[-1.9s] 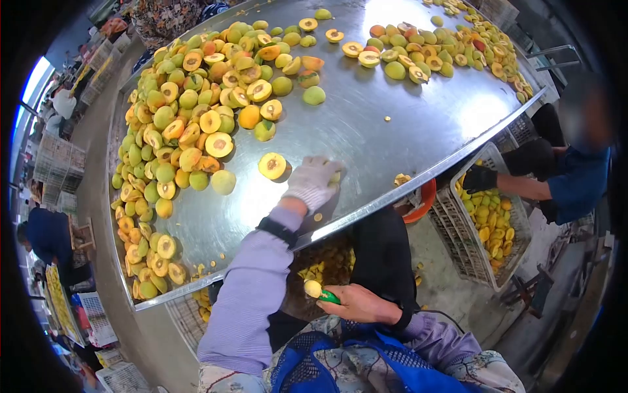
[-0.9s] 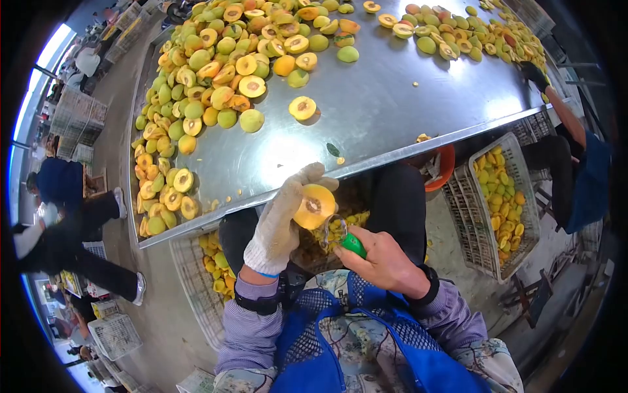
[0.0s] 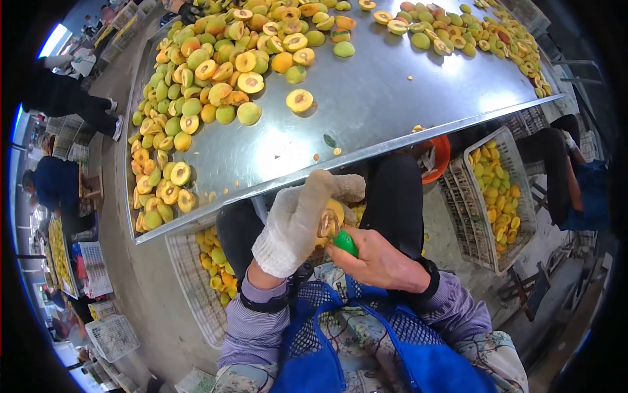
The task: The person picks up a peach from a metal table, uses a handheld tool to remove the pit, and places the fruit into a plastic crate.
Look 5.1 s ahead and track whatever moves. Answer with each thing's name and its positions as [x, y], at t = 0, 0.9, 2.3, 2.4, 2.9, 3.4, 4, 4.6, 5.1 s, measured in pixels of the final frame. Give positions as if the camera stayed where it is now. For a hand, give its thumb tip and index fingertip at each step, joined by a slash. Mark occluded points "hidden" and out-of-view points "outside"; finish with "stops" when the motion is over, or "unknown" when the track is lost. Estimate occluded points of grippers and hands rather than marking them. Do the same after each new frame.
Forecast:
green-handled pitting tool: [342, 240] [346, 244] [343, 259] [345, 254] [335, 255] [333, 232] [332, 224] [324, 225] [334, 226]
yellow peach half: [330, 216] [339, 216] [344, 240] [341, 229] [214, 224] hidden hidden hidden hidden
yellow peach half: [299, 100] [299, 100] [299, 100] [299, 100] [299, 100] [304, 100] [305, 128] [274, 182] [305, 196]
left hand: [331, 193]/[339, 184] [332, 198]/[341, 191] [313, 202]/[352, 219] [313, 188]/[356, 203] [206, 208]/[213, 207] [299, 103]/[296, 89] [314, 137]/[306, 119] [273, 174]/[278, 150] [259, 171]/[309, 159]
right hand: [328, 252]/[337, 254] [327, 257]/[350, 274] [332, 267]/[368, 290] [334, 266]/[365, 287] [323, 272]/[338, 278] [320, 245]/[334, 254] [321, 234]/[332, 240] [319, 240]/[324, 229] [323, 241]/[336, 230]

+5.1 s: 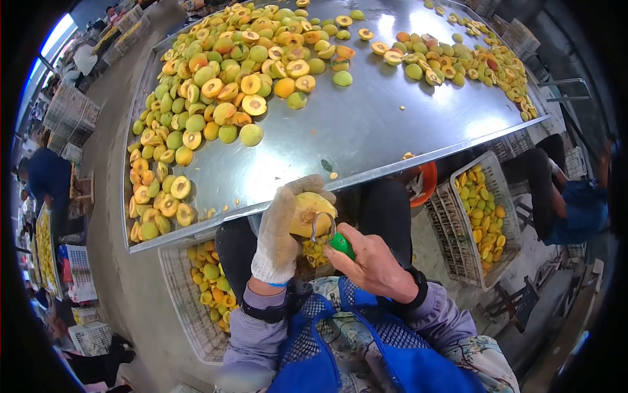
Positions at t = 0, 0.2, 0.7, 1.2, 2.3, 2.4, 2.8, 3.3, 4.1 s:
green-handled pitting tool: [337, 241] [337, 242] [351, 252] [355, 253] [350, 260] [351, 260] [335, 258] [317, 259] [352, 225]
yellow peach half: [311, 214] [318, 221] [351, 218] [381, 229] [390, 238] [381, 235] [275, 225] hidden hidden
left hand: [276, 189]/[316, 182] [287, 199]/[321, 188] [335, 211]/[343, 193] [360, 205]/[362, 205] [340, 203]/[364, 211] [333, 195]/[360, 209] [243, 201]/[261, 201] [208, 241]/[202, 228] [303, 219]/[302, 208]
right hand: [327, 253]/[338, 245] [328, 252]/[338, 244] [333, 261]/[334, 269] [342, 263]/[371, 284] [343, 268]/[362, 285] [345, 269]/[363, 285] [328, 270]/[347, 281] [311, 270]/[326, 279] [346, 236]/[352, 242]

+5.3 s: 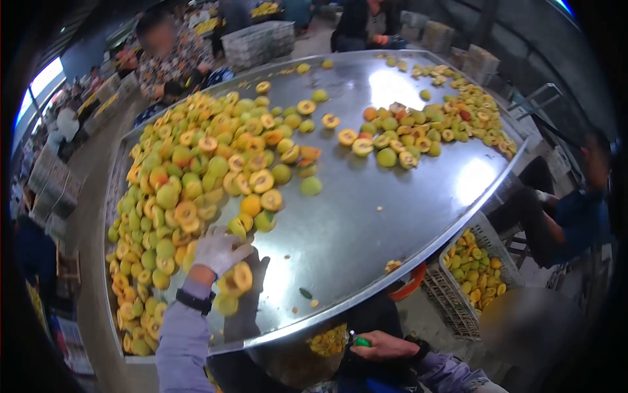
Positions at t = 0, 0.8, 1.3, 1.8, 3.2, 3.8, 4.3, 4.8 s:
green-handled pitting tool: [359, 341] [359, 339] [363, 339] [364, 337] [313, 392] outside outside outside
yellow-orange peach half: hidden hidden hidden [226, 314] [282, 389] [306, 384] outside [309, 384]
left hand: [249, 252]/[240, 240] [282, 214]/[272, 190] [289, 301]/[285, 274] [220, 263]/[206, 248] outside/[268, 363] outside/[297, 378] outside [317, 392]/[317, 374]
right hand: [353, 350]/[356, 354] [353, 349]/[366, 354] [355, 349]/[363, 352] [357, 346]/[366, 349] outside outside outside outside

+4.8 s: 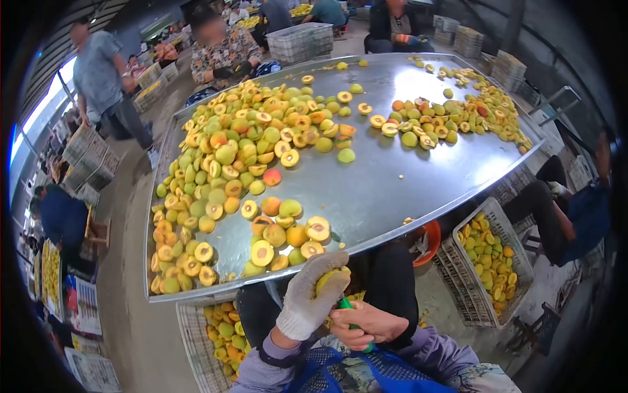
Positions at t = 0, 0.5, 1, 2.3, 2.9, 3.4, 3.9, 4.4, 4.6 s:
green-handled pitting tool: [345, 306] [343, 305] [344, 313] [339, 316] [322, 313] [319, 301] [323, 305] [338, 285] [323, 307]
yellow-orange peach half: [332, 280] [330, 284] [336, 291] [318, 278] hidden hidden hidden hidden hidden
large yellow peach half: [261, 253] [261, 253] [261, 253] [261, 253] [261, 253] [287, 275] [307, 290] [311, 305] [292, 292]
left hand: [338, 279]/[340, 262] [337, 282]/[335, 264] [340, 286]/[343, 270] [289, 256]/[319, 255] [256, 256]/[240, 244] [284, 268]/[286, 254] [291, 281]/[298, 267] [310, 301]/[304, 282] [283, 286]/[291, 272]
right hand: [332, 315]/[351, 327] [330, 313]/[356, 330] [335, 319]/[355, 334] [330, 332]/[343, 335] [313, 325]/[326, 330] [310, 311]/[321, 312] [313, 311]/[322, 308] [325, 294]/[334, 295] [313, 314]/[324, 312]

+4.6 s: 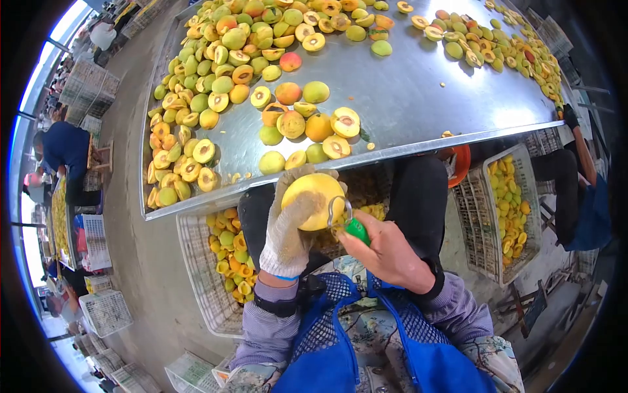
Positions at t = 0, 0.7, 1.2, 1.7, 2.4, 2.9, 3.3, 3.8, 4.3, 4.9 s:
green-handled pitting tool: [353, 227] [352, 231] [357, 226] [347, 225] [341, 220] [341, 224] [351, 232] [366, 240] [372, 254] [365, 266]
large yellow peach half: [314, 201] [340, 207] [344, 202] [327, 204] [317, 197] [317, 200] [337, 197] [362, 210] [388, 224] [357, 204]
left hand: [304, 193]/[315, 172] [322, 189]/[336, 170] [340, 195]/[345, 173] [328, 192]/[332, 171] [287, 172]/[314, 158] [274, 179]/[311, 160] [317, 202]/[324, 166] [363, 203]/[363, 171] [385, 209]/[395, 188] [321, 159]/[367, 158]
right hand: [341, 236]/[353, 233] [339, 242]/[344, 238] [342, 237]/[344, 232] [333, 238]/[341, 223] [327, 237]/[336, 215] [328, 237]/[344, 225] [336, 242]/[339, 234] [350, 249]/[367, 267] [362, 263]/[383, 285] [363, 282]/[378, 291]

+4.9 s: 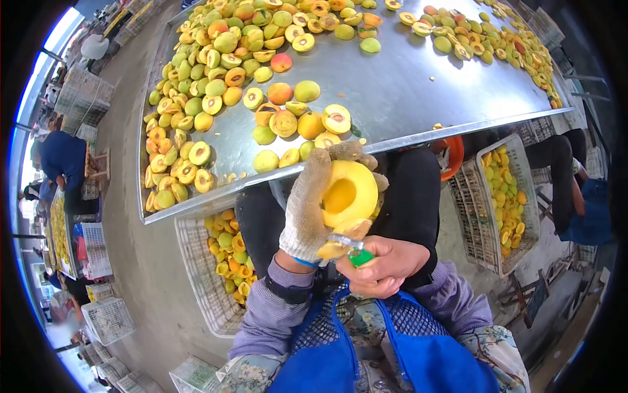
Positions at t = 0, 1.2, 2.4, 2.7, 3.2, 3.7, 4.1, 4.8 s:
green-handled pitting tool: [357, 253] [336, 221] [361, 210] [377, 193] [373, 201] [353, 222] [363, 227] [386, 230]
orange blemished peach half: [283, 123] [269, 135] [336, 192] [351, 196] [327, 190] [331, 197] [349, 195] hidden
left hand: [309, 151]/[354, 149] [274, 131]/[288, 123] [308, 177]/[334, 153] [343, 200]/[348, 158] [334, 200]/[333, 167] [299, 180]/[321, 154] [338, 196]/[345, 164] [381, 196]/[384, 168]
right hand: [355, 269]/[371, 279] [331, 233]/[339, 232] [346, 220]/[348, 212] [363, 200]/[362, 192] [358, 210]/[367, 213] [341, 235]/[350, 227] [344, 237]/[348, 241] [360, 234]/[373, 250]

